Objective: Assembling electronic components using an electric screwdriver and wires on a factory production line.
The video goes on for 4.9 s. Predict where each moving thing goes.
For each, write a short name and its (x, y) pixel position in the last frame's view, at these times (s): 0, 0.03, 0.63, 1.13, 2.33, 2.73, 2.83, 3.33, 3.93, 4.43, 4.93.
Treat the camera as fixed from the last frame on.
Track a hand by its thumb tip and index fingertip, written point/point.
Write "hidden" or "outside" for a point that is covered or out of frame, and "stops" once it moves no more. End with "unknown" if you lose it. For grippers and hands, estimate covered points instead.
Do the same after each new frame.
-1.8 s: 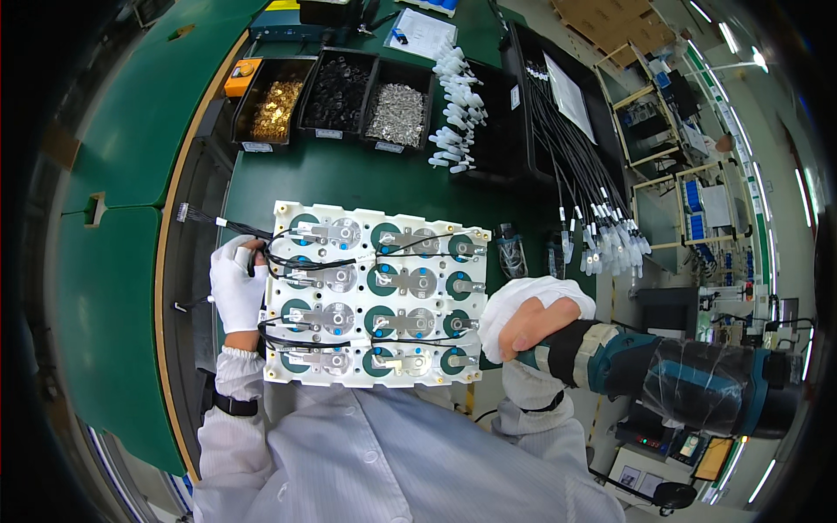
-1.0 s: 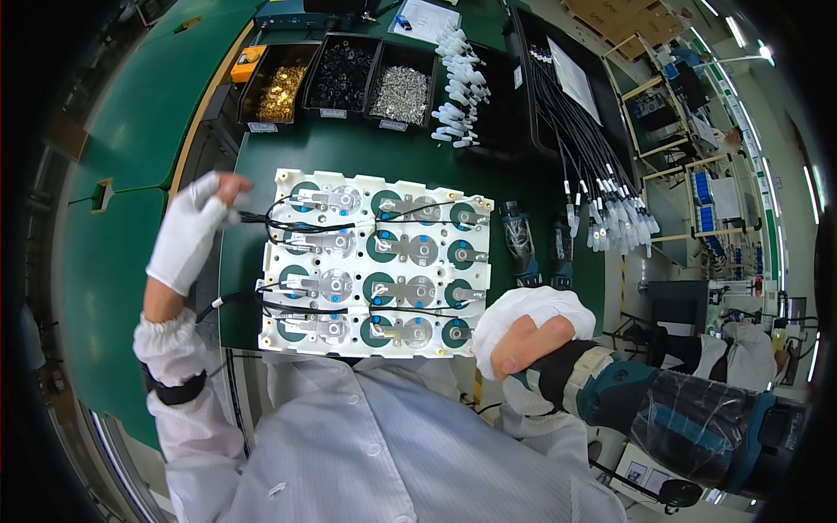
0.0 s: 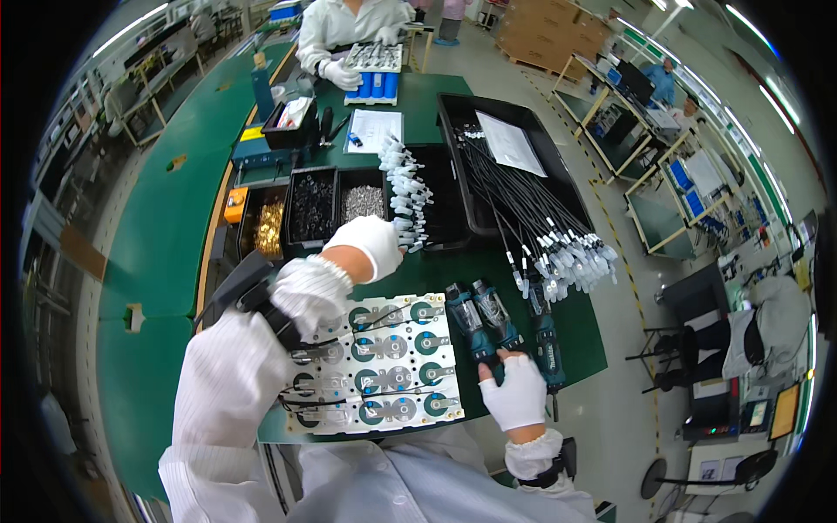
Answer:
teal electric screwdriver: (473, 329) (475, 330) (491, 332) stops
black cable with terminal: hidden hidden (336, 403) (407, 389) (425, 373) (426, 380) (426, 377) (429, 381) (428, 376) (426, 366) (336, 427)
left hand: (408, 254)/(389, 254) (412, 255)/(393, 259) (301, 416)/(346, 412) (405, 395)/(396, 375) (421, 374)/(414, 368) (417, 382)/(408, 377) (418, 380)/(410, 373) (427, 382)/(418, 375) (415, 377)/(411, 378) (412, 373)/(405, 375) (352, 332)/(344, 328)
right hand: (486, 370)/(502, 357) (487, 367)/(501, 354) (369, 461)/(372, 458) (464, 406)/(475, 396) (459, 400)/(457, 392) (457, 401)/(449, 397) (460, 398)/(449, 396) (456, 401)/(451, 395) (457, 377)/(457, 367) (450, 379)/(439, 368) (453, 413)/(449, 406)

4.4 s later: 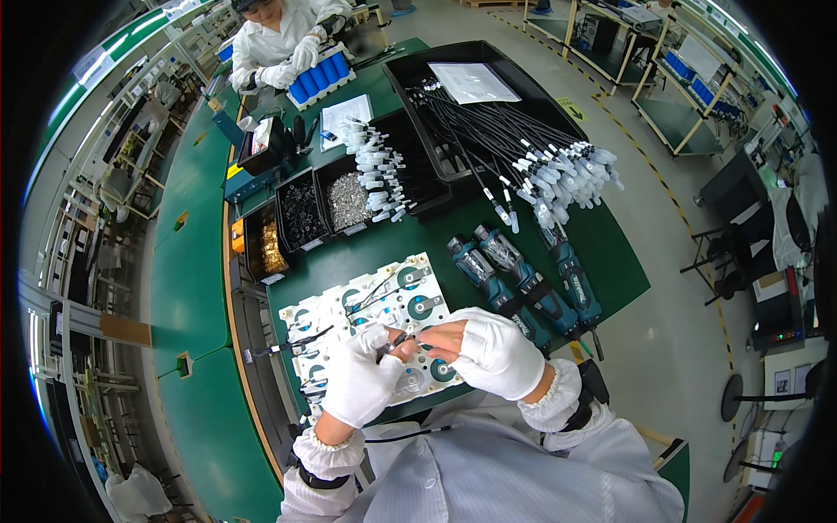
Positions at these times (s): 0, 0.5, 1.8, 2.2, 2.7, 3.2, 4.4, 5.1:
black cable with terminal: (396, 341) (325, 418) (339, 408) (340, 412) (354, 399) (338, 398) (396, 388) (396, 388)
black cable with terminal: hidden hidden hidden hidden hidden hidden (449, 188) (325, 415)
left hand: (410, 348)/(407, 351) (336, 323)/(331, 322) (426, 378)/(434, 371) (439, 381)/(442, 371) (324, 395)/(312, 413) (304, 396)/(299, 408) (265, 372)/(291, 373) (314, 303)/(315, 309)
right hand: (448, 346)/(427, 338) (454, 382)/(447, 376) (480, 357)/(463, 356) (483, 361)/(476, 361) (469, 363)/(471, 359) (473, 364)/(469, 355) (497, 234)/(491, 220) (444, 452)/(440, 439)

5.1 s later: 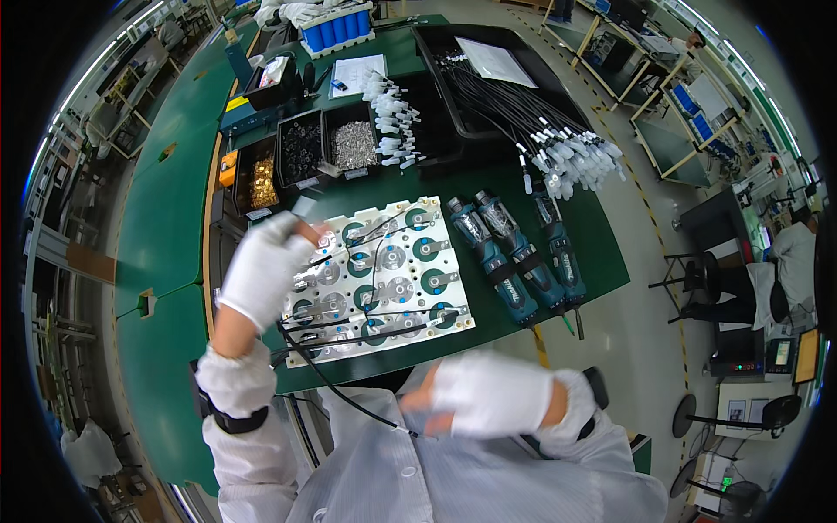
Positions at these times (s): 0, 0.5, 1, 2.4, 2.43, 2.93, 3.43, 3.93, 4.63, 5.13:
black cable with terminal: (307, 360) (376, 266) (389, 258) (380, 278) (408, 278) (411, 281) (416, 276) (431, 283) (322, 306) (299, 312)
left hand: (313, 232)/(311, 241) (398, 274)/(393, 270) (406, 269)/(403, 271) (361, 290)/(378, 282) (371, 295)/(390, 285) (391, 294)/(414, 277) (387, 286)/(409, 272) (411, 296)/(421, 287) (257, 303)/(252, 307) (414, 301)/(419, 283)
right hand: (433, 411)/(428, 398) (452, 285)/(451, 277) (453, 285)/(450, 280) (450, 285)/(453, 275) (451, 286)/(454, 276) (466, 286)/(451, 277) (458, 281)/(448, 272) (462, 285)/(449, 276) (457, 283)/(452, 276) (459, 288)/(464, 278)

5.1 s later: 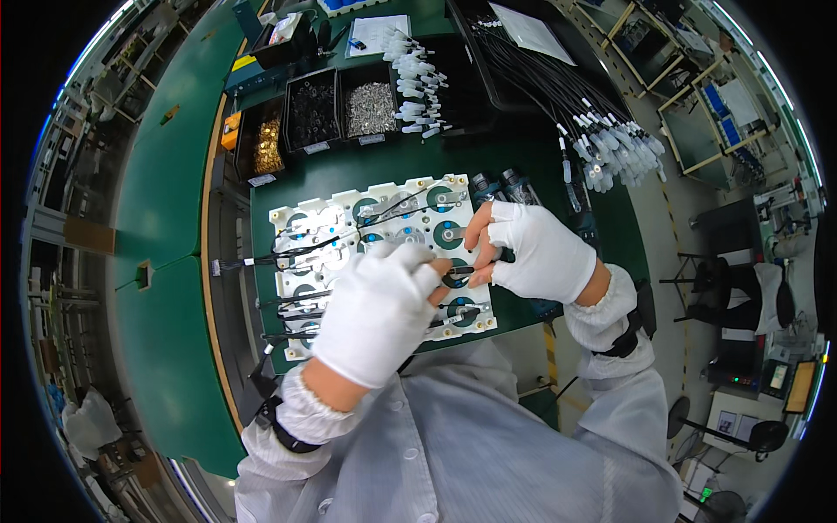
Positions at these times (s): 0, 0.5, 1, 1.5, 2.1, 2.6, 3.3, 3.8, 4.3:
teal electric screwdriver: (521, 190) (530, 230) (547, 284) (667, 261) (661, 253) (629, 233) (653, 327) (688, 269) (540, 229)
black cable with terminal: (301, 298) (323, 299) (335, 301) (333, 299) (335, 306) (336, 303) (335, 294) (353, 287) (353, 287)
left hand: (431, 291)/(438, 273) (461, 282)/(447, 279) (460, 288)/(453, 282) (457, 285)/(456, 278) (461, 285)/(458, 275) (458, 283)/(455, 276) (467, 317)/(465, 314) (336, 357)/(338, 309) (121, 491)/(111, 468)
right hand: (481, 281)/(488, 271) (529, 260)/(530, 245) (546, 322)/(539, 299) (666, 338)/(558, 255) (647, 328)/(548, 255) (590, 320)/(506, 244) (614, 414)/(529, 314) (624, 353)/(595, 229) (506, 272)/(532, 264)

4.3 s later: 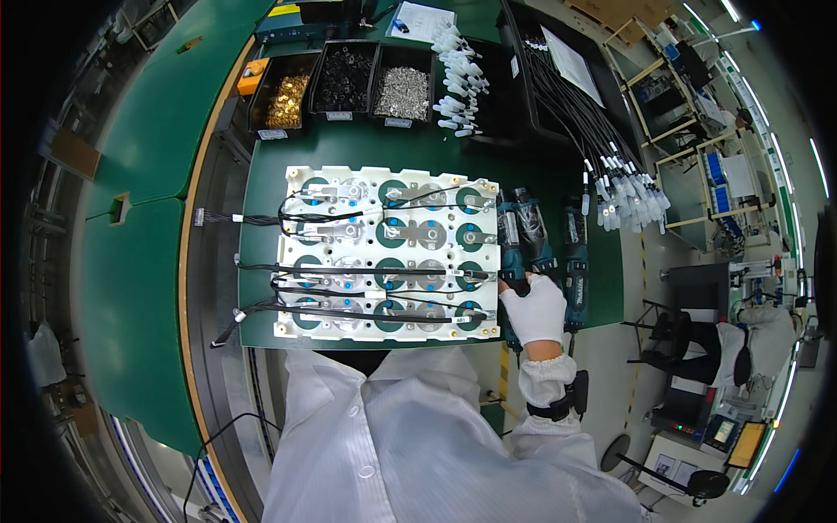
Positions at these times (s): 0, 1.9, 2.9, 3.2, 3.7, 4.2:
teal electric screwdriver: (538, 248) (529, 203) stops
black cable with terminal: hidden (327, 326) (345, 311) (350, 330) (346, 343) (342, 347)
right hand: (498, 282)/(522, 280) (345, 433)/(342, 426) (484, 231)/(485, 219) (480, 219)/(478, 207) (489, 232)/(491, 217) (508, 237)/(490, 228)

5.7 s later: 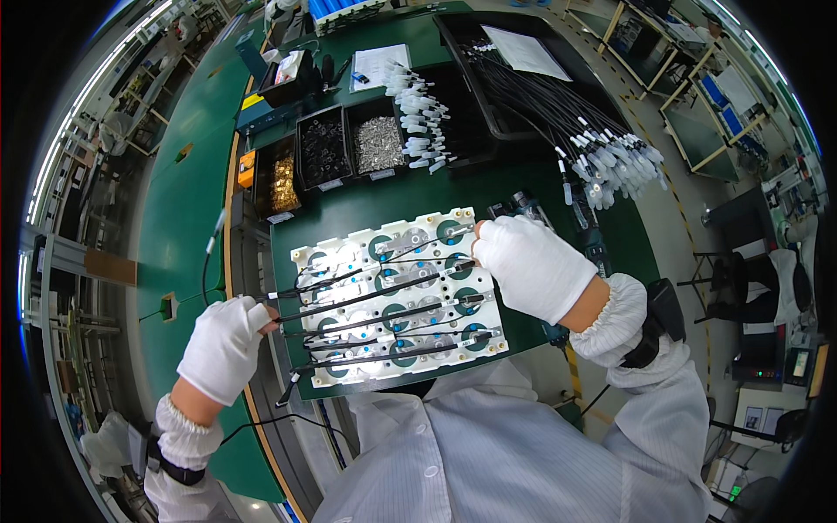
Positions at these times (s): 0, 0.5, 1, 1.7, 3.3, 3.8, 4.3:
black cable with terminal: (327, 307) (325, 298) (321, 297) (342, 291) stops
left hand: (263, 323)/(267, 321) (281, 314)/(285, 308) (289, 314)/(290, 303) unknown
right hand: (490, 263)/(488, 251) (497, 267)/(486, 255) (483, 254)/(490, 250) (508, 250)/(500, 248) (496, 264)/(483, 250) (487, 256)/(493, 253) (504, 260)/(490, 252)

